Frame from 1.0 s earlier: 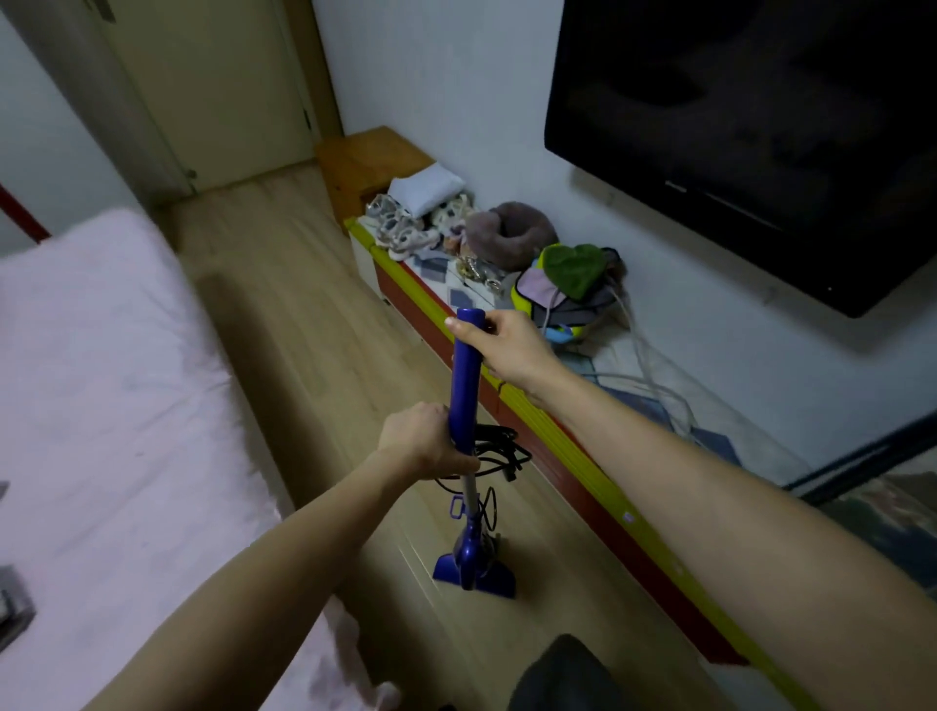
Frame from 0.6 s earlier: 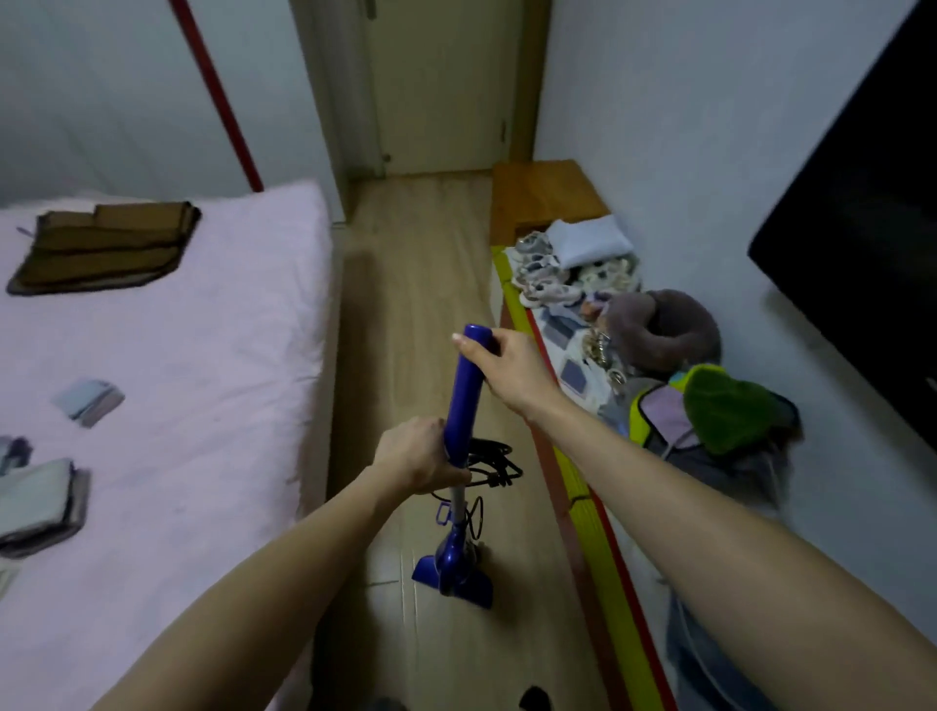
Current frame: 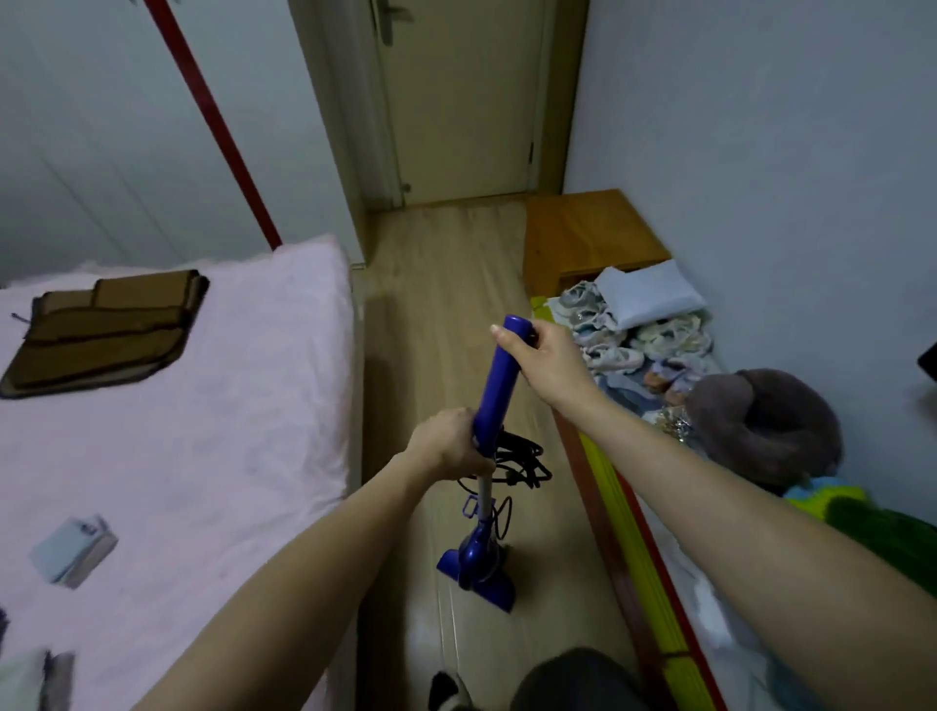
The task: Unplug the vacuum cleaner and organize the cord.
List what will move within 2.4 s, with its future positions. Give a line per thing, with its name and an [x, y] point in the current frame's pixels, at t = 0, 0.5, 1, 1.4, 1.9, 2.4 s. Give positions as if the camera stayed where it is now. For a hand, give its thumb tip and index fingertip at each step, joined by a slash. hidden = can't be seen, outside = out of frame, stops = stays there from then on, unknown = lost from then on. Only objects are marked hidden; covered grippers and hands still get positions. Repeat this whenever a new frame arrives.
blue stick vacuum cleaner with black cord: [486, 469] [532, 307] [562, 236] [569, 222] [563, 219] [560, 217]
left hand: [494, 460]/[487, 434] [535, 312]/[540, 298] [569, 248]/[572, 238] [575, 236]/[587, 232] [571, 233]/[579, 225] [582, 210]/[593, 218]
right hand: [488, 327]/[503, 350] [565, 208]/[573, 228] [615, 159]/[617, 173] [635, 158]/[633, 173] [618, 147]/[623, 167] [619, 153]/[625, 169]

